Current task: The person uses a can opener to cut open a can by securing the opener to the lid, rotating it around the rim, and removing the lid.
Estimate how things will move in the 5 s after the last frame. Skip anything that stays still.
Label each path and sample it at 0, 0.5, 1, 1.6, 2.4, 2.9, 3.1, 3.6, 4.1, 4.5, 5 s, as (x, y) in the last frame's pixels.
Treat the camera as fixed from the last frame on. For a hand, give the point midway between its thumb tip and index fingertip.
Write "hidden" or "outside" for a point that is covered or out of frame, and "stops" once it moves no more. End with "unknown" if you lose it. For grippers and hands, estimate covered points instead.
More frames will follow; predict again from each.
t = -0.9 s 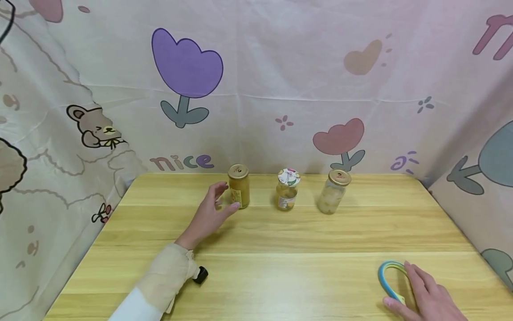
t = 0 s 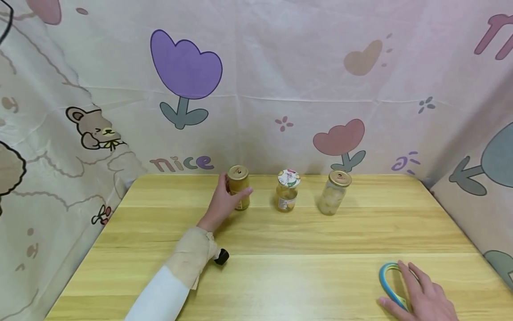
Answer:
tall glass jar of yellow fruit: (239, 191) (239, 190) (237, 194) (236, 205) (230, 222) (225, 234) (225, 236) (225, 246) (225, 250) stops
gold metal lid with white underside: (237, 172) (238, 173) (236, 177) (234, 188) (227, 205) (223, 216) (223, 220) (223, 228) (223, 232) stops
blue and yellow jar opener: (400, 292) (400, 292) (400, 292) (405, 293) (405, 291) (403, 287) (398, 287) (368, 277) (331, 272) (308, 275) (287, 262)
left hand: (237, 180) (239, 179) (239, 184) (238, 195) (232, 213) (229, 225) (229, 228) (230, 237) (230, 243) (233, 246) (233, 246)
right hand: (389, 281) (390, 282) (395, 284) (403, 293) (401, 287) (402, 279) (391, 273) (360, 262) (322, 257) (295, 263) (267, 252)

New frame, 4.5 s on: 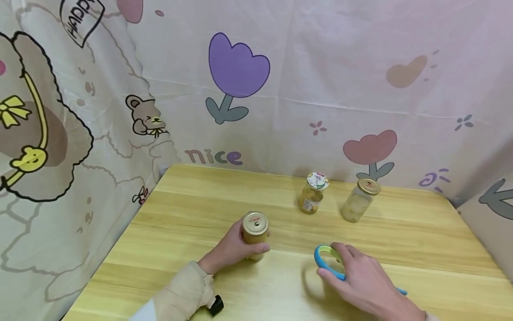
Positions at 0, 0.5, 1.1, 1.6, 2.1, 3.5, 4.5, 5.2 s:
blue and yellow jar opener: (340, 268) (323, 252) (296, 235) (284, 229) (278, 227) (276, 226) (274, 223) (270, 219)
right hand: (321, 260) (296, 245) (265, 232) (252, 230) (247, 229) (245, 230) (245, 235) (243, 237)

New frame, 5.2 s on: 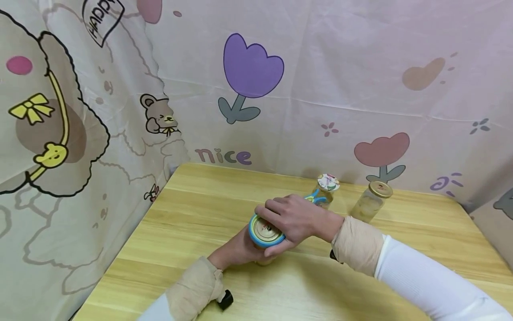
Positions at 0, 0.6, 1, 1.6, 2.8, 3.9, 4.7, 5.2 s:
gold metal lid with white underside: (267, 229) (266, 230) (266, 230) (266, 230) hidden (290, 282) (275, 293) (268, 298)
blue and yellow jar opener: (283, 219) (281, 217) (282, 214) (283, 213) (311, 223) (312, 296) (300, 303) (294, 305)
right hand: (256, 236) (256, 236) (256, 237) (256, 236) (292, 219) (282, 284) (267, 296) (261, 302)

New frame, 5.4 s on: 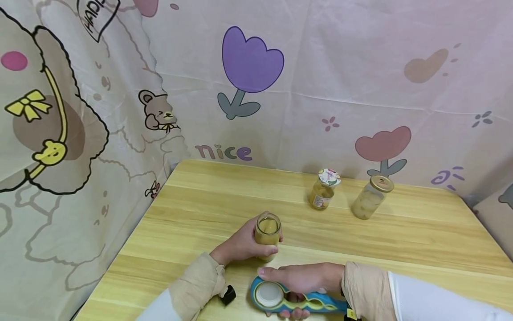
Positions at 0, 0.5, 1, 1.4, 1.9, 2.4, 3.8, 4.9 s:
gold metal lid with white underside: (269, 293) (267, 292) (265, 297) (266, 296) (267, 293) (247, 271) stops
blue and yellow jar opener: (294, 299) (292, 296) (291, 299) (291, 298) (291, 297) (293, 298) (297, 302) (313, 290)
right hand: (261, 296) (258, 294) (258, 298) (259, 296) (261, 294) (259, 295) (263, 296) (289, 287)

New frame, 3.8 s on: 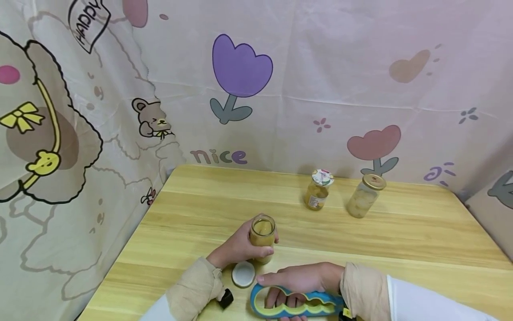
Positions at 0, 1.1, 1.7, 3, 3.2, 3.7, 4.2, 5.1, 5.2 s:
blue and yellow jar opener: (293, 302) (308, 289) (307, 279) (326, 246) (332, 239) (352, 219) (373, 208) (383, 200) (385, 200)
left hand: (269, 244) (270, 243) (270, 243) (269, 242) (269, 240) (247, 206) (305, 244) (321, 205) (317, 197)
right hand: (259, 297) (284, 287) (278, 268) (305, 228) (313, 221) (341, 203) (366, 187) (369, 190) (370, 189)

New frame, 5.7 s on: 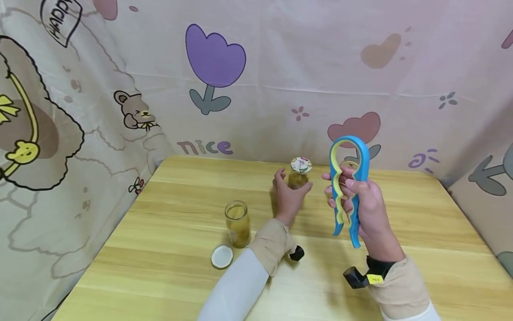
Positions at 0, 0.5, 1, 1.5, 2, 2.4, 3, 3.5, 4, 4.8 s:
blue and yellow jar opener: (349, 187) (355, 183) (354, 182) (355, 185) (360, 179) (366, 177) (335, 191) (325, 200) (317, 212) (305, 223)
small jar with floral lid: (299, 175) (300, 174) (299, 176) (298, 183) (298, 192) (297, 199) (293, 213) (288, 220) (281, 223) (279, 222)
left hand: (294, 174) (298, 167) (299, 171) (299, 181) (300, 189) (300, 197) (298, 210) (293, 218) (287, 221) (284, 224)
right hand: (338, 174) (346, 169) (344, 170) (345, 172) (355, 164) (366, 167) (325, 189) (314, 212) (313, 217) (303, 228)

